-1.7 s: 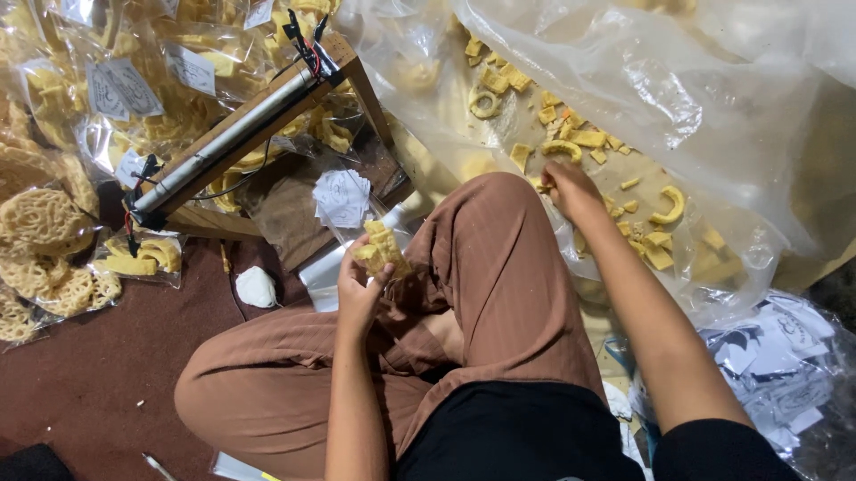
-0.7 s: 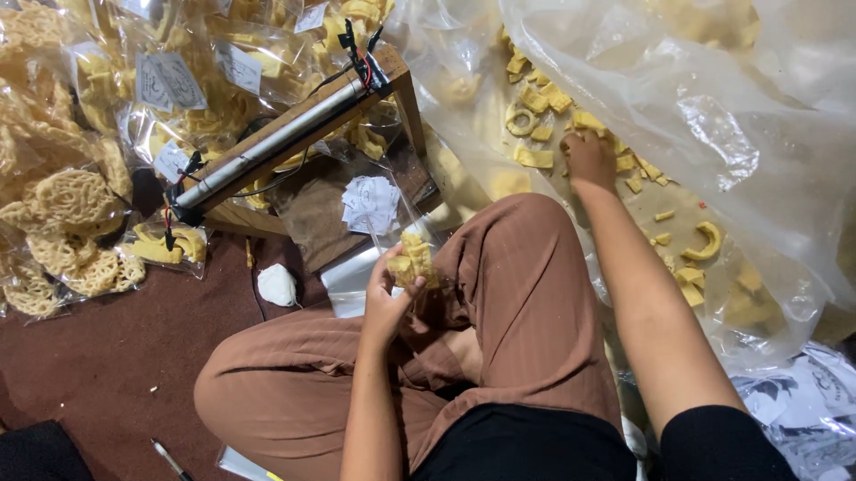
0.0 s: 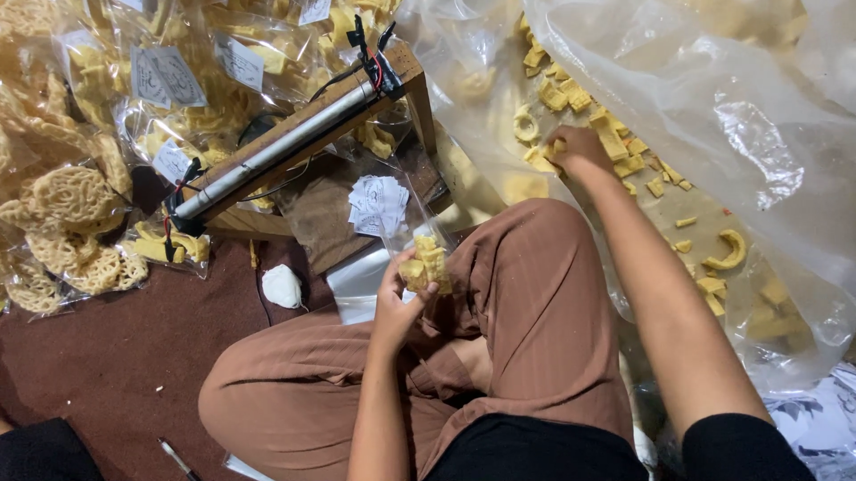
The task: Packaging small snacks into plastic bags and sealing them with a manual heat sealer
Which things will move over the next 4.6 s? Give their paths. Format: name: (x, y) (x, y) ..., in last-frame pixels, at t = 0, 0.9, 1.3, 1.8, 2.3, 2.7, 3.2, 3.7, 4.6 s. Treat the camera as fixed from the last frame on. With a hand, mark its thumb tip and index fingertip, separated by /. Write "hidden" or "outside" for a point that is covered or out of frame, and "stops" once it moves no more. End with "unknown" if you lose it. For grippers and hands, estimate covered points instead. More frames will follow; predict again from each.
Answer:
small clear plastic bag of yellow snacks: (424, 263) (420, 262) (418, 261) (421, 262) (419, 261) (408, 269) (409, 282) (408, 278) (386, 309)
handful of curved yellow snacks: hidden (549, 133) (545, 130) (546, 125) (533, 147) (566, 140) (433, 254) (405, 274) hidden
left hand: (439, 288)/(415, 249) (435, 287)/(408, 250) (435, 287)/(409, 250) (436, 286)/(410, 249) (437, 286)/(410, 248) (435, 291)/(401, 252) (434, 303)/(397, 264) (427, 300)/(394, 263) (423, 319)/(350, 265)
right hand: (553, 153)/(547, 140) (559, 163)/(556, 143) (552, 153)/(553, 115) (537, 144)/(547, 121) (528, 168)/(535, 144) (541, 149)/(566, 128) (409, 290)/(423, 243) (398, 298)/(406, 257) (402, 298)/(399, 296)

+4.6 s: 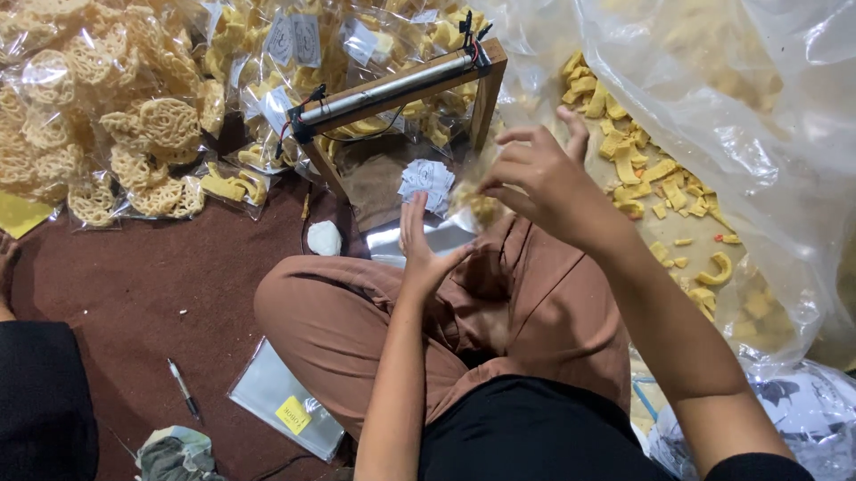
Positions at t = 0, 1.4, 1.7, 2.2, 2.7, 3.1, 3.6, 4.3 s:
small clear plastic bag of yellow snacks: (475, 198) (354, 197) (371, 194) (471, 237) (476, 216) (459, 220) (455, 215) (469, 258)
small printed paper label: hidden (427, 186) (432, 178) (508, 226) (485, 225) (469, 230) hidden hidden
left hand: (475, 252)/(427, 192) (388, 237)/(353, 202) (398, 232)/(371, 197) (455, 274)/(460, 218) (458, 247)/(457, 196) (475, 261)/(445, 190) (471, 248)/(447, 190) (445, 279)/(445, 274)
right hand: (490, 190)/(489, 186) (434, 207)/(441, 193) (452, 176)/(447, 169) (527, 207)/(506, 202) (515, 202)/(497, 206) (475, 214)/(471, 199) (473, 197)/(472, 182) (506, 258)/(507, 256)

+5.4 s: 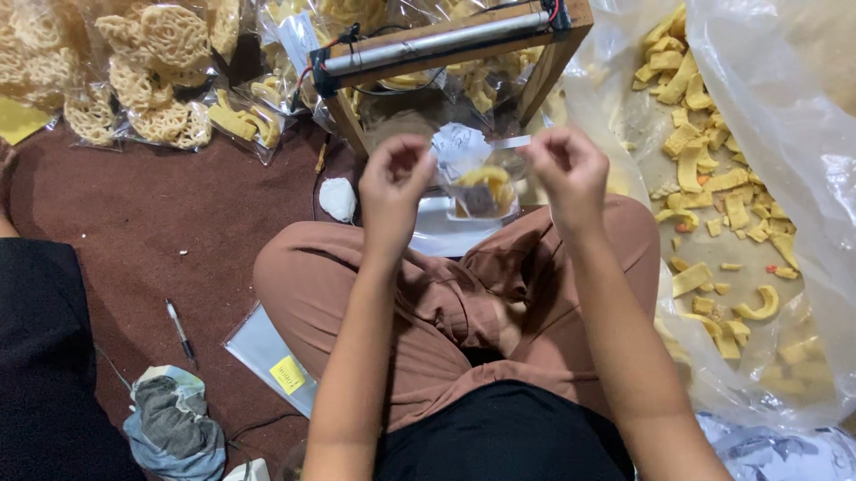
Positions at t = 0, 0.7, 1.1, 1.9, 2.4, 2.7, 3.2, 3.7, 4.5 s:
small clear plastic bag of yellow snacks: (481, 183) (469, 125) (469, 124) (470, 123) (470, 127) (489, 175) (500, 231) (489, 248) (516, 227)
small printed paper label: (477, 199) (468, 125) (468, 123) (469, 122) (466, 130) (469, 153) (475, 200) (482, 260) (518, 224)
left hand: (435, 159)/(423, 149) (417, 62)/(393, 89) (418, 61)/(393, 87) (418, 59)/(392, 86) (416, 67)/(387, 91) (494, 151)/(434, 159) (496, 216)/(453, 248) (451, 213)/(403, 229) (506, 223)/(487, 209)
right hand: (525, 146)/(531, 152) (511, 45)/(514, 51) (512, 43)/(516, 48) (516, 42)/(517, 49) (520, 53)/(520, 59) (582, 119)/(558, 129) (567, 163)/(553, 181) (586, 206)/(558, 185) (513, 236)/(538, 170)

